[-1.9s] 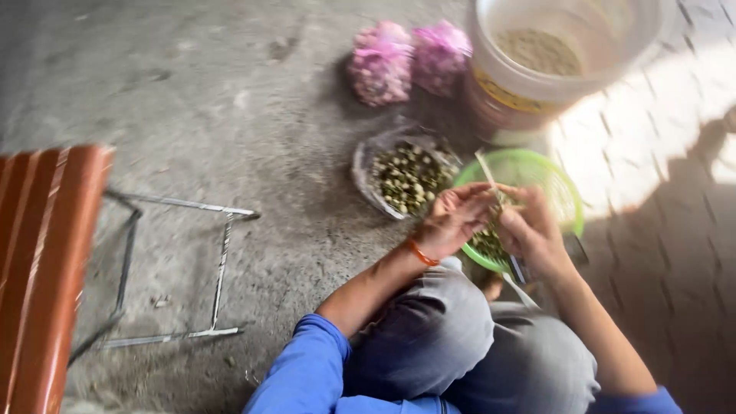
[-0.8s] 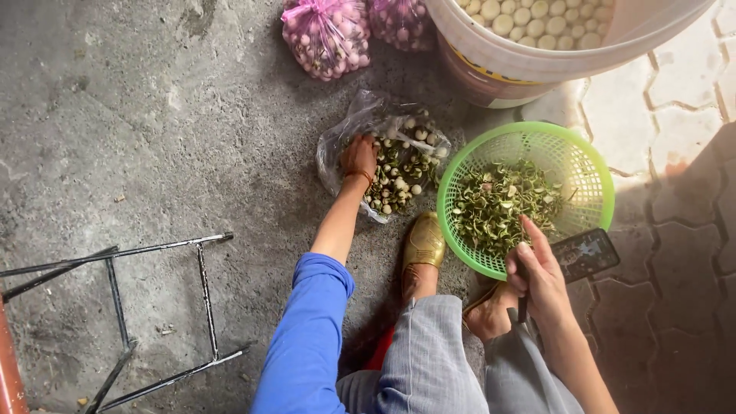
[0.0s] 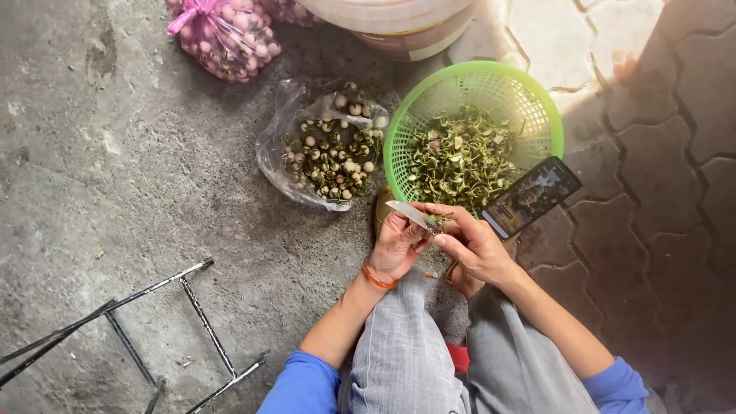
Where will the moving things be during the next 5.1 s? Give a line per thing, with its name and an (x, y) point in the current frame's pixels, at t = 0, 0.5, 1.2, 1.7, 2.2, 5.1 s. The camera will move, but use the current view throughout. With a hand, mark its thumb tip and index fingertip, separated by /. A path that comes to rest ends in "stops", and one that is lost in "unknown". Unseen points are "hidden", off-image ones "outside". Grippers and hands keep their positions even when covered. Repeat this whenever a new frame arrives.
small knife with dark handle: (428, 223) (475, 242) (441, 233) (474, 190) (463, 220) hidden
handful of small white eggplants: (423, 224) (431, 213) (422, 220) (356, 172) (316, 141) hidden
left hand: (426, 225)/(427, 210) (432, 213)/(437, 204) (416, 208)/(432, 206) (363, 177)/(364, 176) (316, 142)/(316, 134) (330, 148)/(329, 148)
right hand: (436, 240)/(427, 207) (473, 229)/(450, 201) (445, 235)/(430, 203) (480, 198)/(478, 166) (457, 189)/(462, 154) (434, 234)/(422, 204)

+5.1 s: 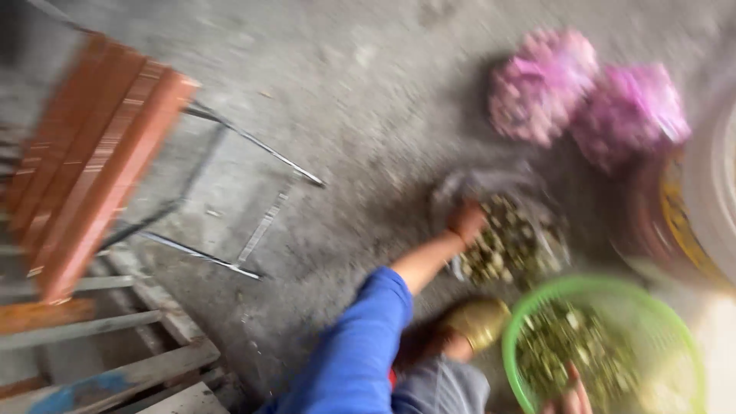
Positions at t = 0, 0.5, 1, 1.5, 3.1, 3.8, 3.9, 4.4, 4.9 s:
small knife with dark handle: hidden hidden hidden (553, 413) (555, 383) (534, 393) (535, 395) outside outside
handful of small white eggplants: hidden hidden hidden (590, 408) (533, 356) hidden hidden hidden hidden
left hand: (482, 227)/(479, 226) (504, 256)/(506, 251) (531, 352)/(542, 331) outside/(602, 410) (549, 339)/(569, 346) unknown

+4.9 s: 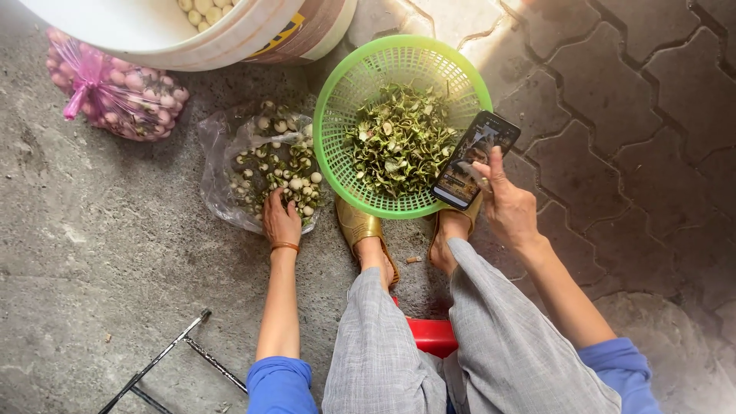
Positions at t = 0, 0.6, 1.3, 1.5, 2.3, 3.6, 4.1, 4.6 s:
small knife with dark handle: (483, 184) (358, 216) (377, 211) (377, 218) (375, 207) (364, 219) (398, 218) (409, 186)
handful of small white eggplants: hidden (265, 187) (370, 206) (372, 207) (370, 203) (365, 211) (366, 205) (305, 204)
left hand: (290, 204)/(282, 191) (270, 195)/(256, 179) (371, 212)/(367, 195) (367, 212)/(371, 195) (368, 205)/(371, 188) (359, 213)/(363, 196) (356, 202)/(369, 186) (312, 196)/(318, 190)
right hand: (484, 185)/(496, 150) (370, 225)/(351, 189) (388, 225)/(368, 191) (391, 227)/(371, 194) (390, 218)/(368, 193) (378, 227)/(364, 197) (396, 217)/(376, 181) (409, 180)/(388, 169)

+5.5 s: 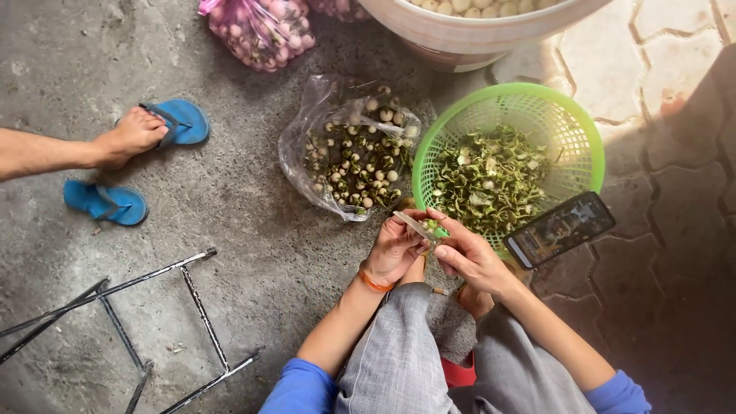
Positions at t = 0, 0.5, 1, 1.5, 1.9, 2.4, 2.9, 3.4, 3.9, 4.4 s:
small knife with dark handle: (430, 236) (449, 241) (484, 232) (494, 244) (460, 230) (464, 244) (464, 248) (509, 237) (485, 249) (439, 248)
handful of small white eggplants: (421, 228) (444, 240) (444, 237) (375, 185) (371, 187) (432, 230) (443, 240) (384, 217) (364, 186) (421, 239)
left hand: (425, 231)/(426, 216) (448, 240)/(450, 232) (443, 228)/(452, 223) (387, 182)/(383, 173) (386, 186)/(383, 176) (447, 236)/(446, 222) (470, 250)/(468, 235) (393, 195)/(401, 199) (381, 184)/(379, 175) (435, 249)/(433, 228)
right hand: (438, 249)/(428, 209) (459, 253)/(456, 231) (487, 235)/(476, 208) (494, 225)/(492, 195) (458, 232)/(450, 205) (470, 257)/(468, 218) (479, 262)/(478, 245) (512, 230)/(516, 197) (485, 232)/(477, 204) (447, 259)/(441, 225)

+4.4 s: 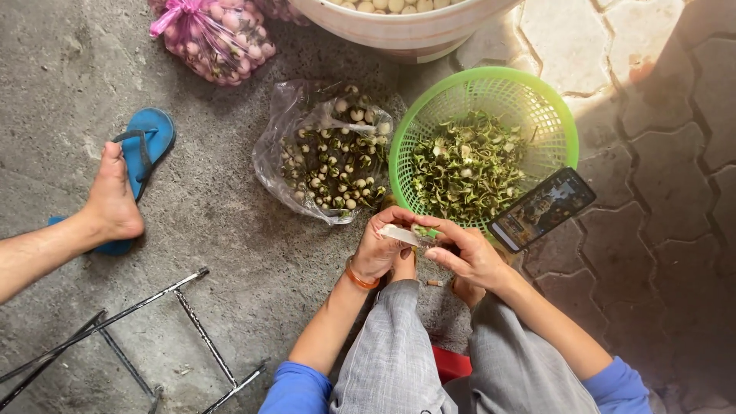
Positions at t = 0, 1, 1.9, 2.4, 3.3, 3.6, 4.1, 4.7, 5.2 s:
small knife with dark handle: (419, 241) (474, 225) (430, 221) (445, 233) (442, 242) (459, 236) (467, 228) (440, 238) (471, 239)
handful of small white eggplants: (403, 233) (401, 226) (387, 202) (411, 226) (408, 237) (411, 233) (418, 232) (412, 238) (419, 232)
left hand: (417, 242)/(413, 221) (417, 231)/(418, 211) (410, 212)/(412, 189) (450, 232)/(446, 210) (436, 241)/(441, 224) (434, 236)/(441, 220) (440, 228)/(446, 214) (440, 236)/(443, 216) (424, 239)/(436, 210)
right hand: (428, 251)/(418, 218) (469, 217)/(457, 188) (434, 234)/(424, 189) (451, 245)/(440, 214) (449, 254)/(440, 229) (468, 237)/(451, 231) (472, 234)/(456, 223) (450, 248)/(441, 219) (470, 237)/(463, 199)

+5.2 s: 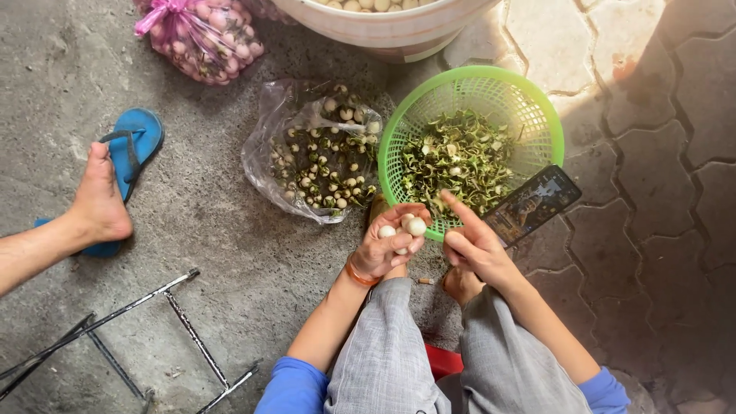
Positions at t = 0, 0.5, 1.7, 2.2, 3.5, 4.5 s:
small knife with dark handle: (455, 236) (459, 213) (429, 238) (461, 235) (443, 249) (445, 242)
handful of small white eggplants: (404, 229) (326, 143) (394, 228) (415, 232) (400, 229) (401, 222)
left hand: (409, 236)/(421, 207) (332, 136)/(328, 131) (418, 234)/(420, 215) (430, 237)/(436, 223) (434, 236)/(424, 219) (429, 225)/(422, 209)
right hand: (454, 234)/(447, 197) (459, 218)/(455, 187) (436, 251)/(430, 216) (473, 235)/(461, 224) (447, 252)/(427, 217) (446, 244)/(431, 210)

